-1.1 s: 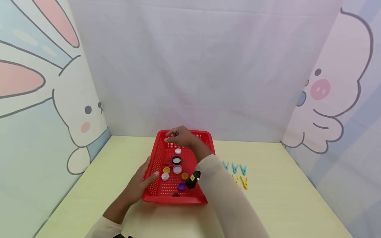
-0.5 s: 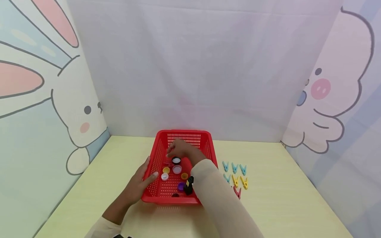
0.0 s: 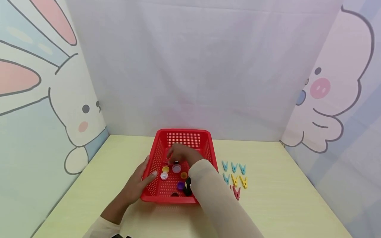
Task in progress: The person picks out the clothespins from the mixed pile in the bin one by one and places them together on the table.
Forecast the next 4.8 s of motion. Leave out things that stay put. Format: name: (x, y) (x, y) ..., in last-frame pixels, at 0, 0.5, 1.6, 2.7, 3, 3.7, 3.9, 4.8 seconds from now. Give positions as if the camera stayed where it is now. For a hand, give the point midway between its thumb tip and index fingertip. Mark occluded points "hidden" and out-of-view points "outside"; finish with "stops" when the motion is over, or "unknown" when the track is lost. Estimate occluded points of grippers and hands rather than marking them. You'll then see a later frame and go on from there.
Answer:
red clothespin: (168, 164) (168, 164) (168, 164) (168, 164) (168, 164) (168, 164) (168, 164) (167, 155)

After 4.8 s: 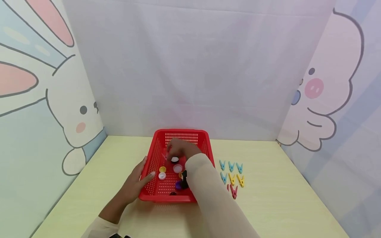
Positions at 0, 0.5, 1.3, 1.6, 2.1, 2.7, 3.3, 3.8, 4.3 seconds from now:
red clothespin: (165, 155) (165, 148) (180, 142) (190, 144) (208, 154) (229, 172) (241, 182) (243, 187) (245, 191)
right hand: (165, 159) (166, 151) (181, 145) (190, 147) (211, 158) (231, 175) (243, 186) (246, 191) (247, 195)

